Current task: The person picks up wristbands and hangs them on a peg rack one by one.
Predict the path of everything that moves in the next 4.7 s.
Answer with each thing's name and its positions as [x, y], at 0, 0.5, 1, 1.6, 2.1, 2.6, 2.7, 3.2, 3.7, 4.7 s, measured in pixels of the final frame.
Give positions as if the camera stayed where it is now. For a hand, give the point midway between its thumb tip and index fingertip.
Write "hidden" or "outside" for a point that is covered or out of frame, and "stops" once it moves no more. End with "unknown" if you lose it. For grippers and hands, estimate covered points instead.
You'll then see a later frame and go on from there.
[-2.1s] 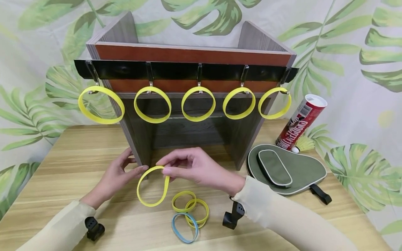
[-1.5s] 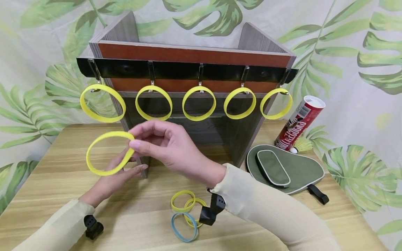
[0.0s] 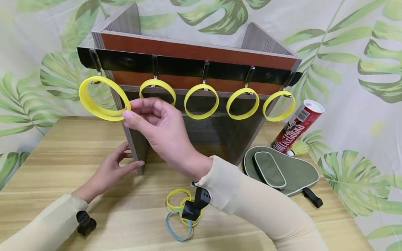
blue silicone wristband: [178, 226] [178, 226] [178, 226] [178, 226] [179, 226] [178, 225] [178, 224] [160, 191] [152, 136] [156, 99]
right hand: [122, 113] [123, 131] [139, 152] [176, 206] [179, 216] [179, 214] [178, 213] [167, 183] [165, 139] [164, 114]

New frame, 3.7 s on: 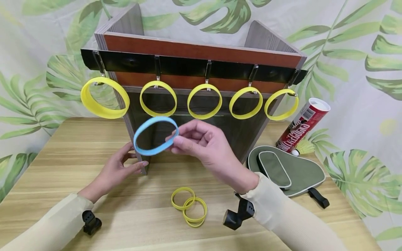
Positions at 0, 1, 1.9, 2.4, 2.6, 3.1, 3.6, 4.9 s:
blue silicone wristband: [156, 136] [159, 100] stops
yellow silicone wristband: [183, 199] [183, 199] [183, 199] [183, 199] [183, 199] [182, 199] [185, 196] [199, 121]
right hand: [168, 139] [167, 114] [166, 131] [180, 172] [184, 187] [182, 193] [183, 188] [207, 116]

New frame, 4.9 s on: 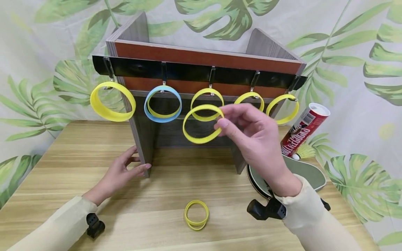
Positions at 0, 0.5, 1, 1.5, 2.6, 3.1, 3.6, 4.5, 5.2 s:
yellow silicone wristband: [203, 124] [210, 102] [210, 104] [205, 106] stops
yellow silicone wristband: [197, 212] [197, 212] [197, 212] [197, 212] [197, 212] [197, 212] [197, 212] [197, 209] [201, 203]
right hand: [210, 119] [218, 96] [216, 101] [212, 107] [192, 162] [193, 198] [193, 201] [193, 195] [201, 193]

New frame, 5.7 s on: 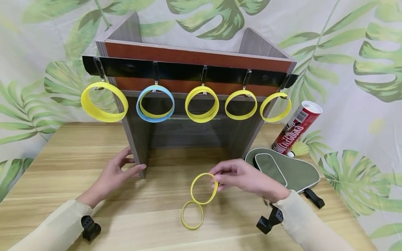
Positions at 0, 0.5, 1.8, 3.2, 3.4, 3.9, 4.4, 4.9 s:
yellow silicone wristband: [204, 188] [224, 147] [240, 107] stops
yellow silicone wristband: [192, 215] [192, 215] [192, 215] [192, 215] [192, 215] [193, 214] [198, 214] [203, 199]
right hand: [204, 178] [230, 142] [242, 115] [187, 193] [183, 200] [186, 201] [195, 201] [205, 191]

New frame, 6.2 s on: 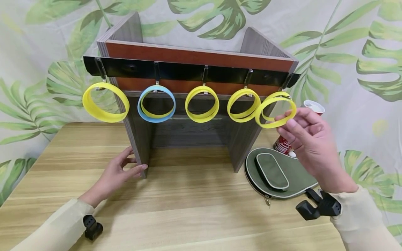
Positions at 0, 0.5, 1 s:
yellow silicone wristband: [276, 112] [282, 104] [278, 107]
right hand: [278, 119] [284, 112] [277, 116]

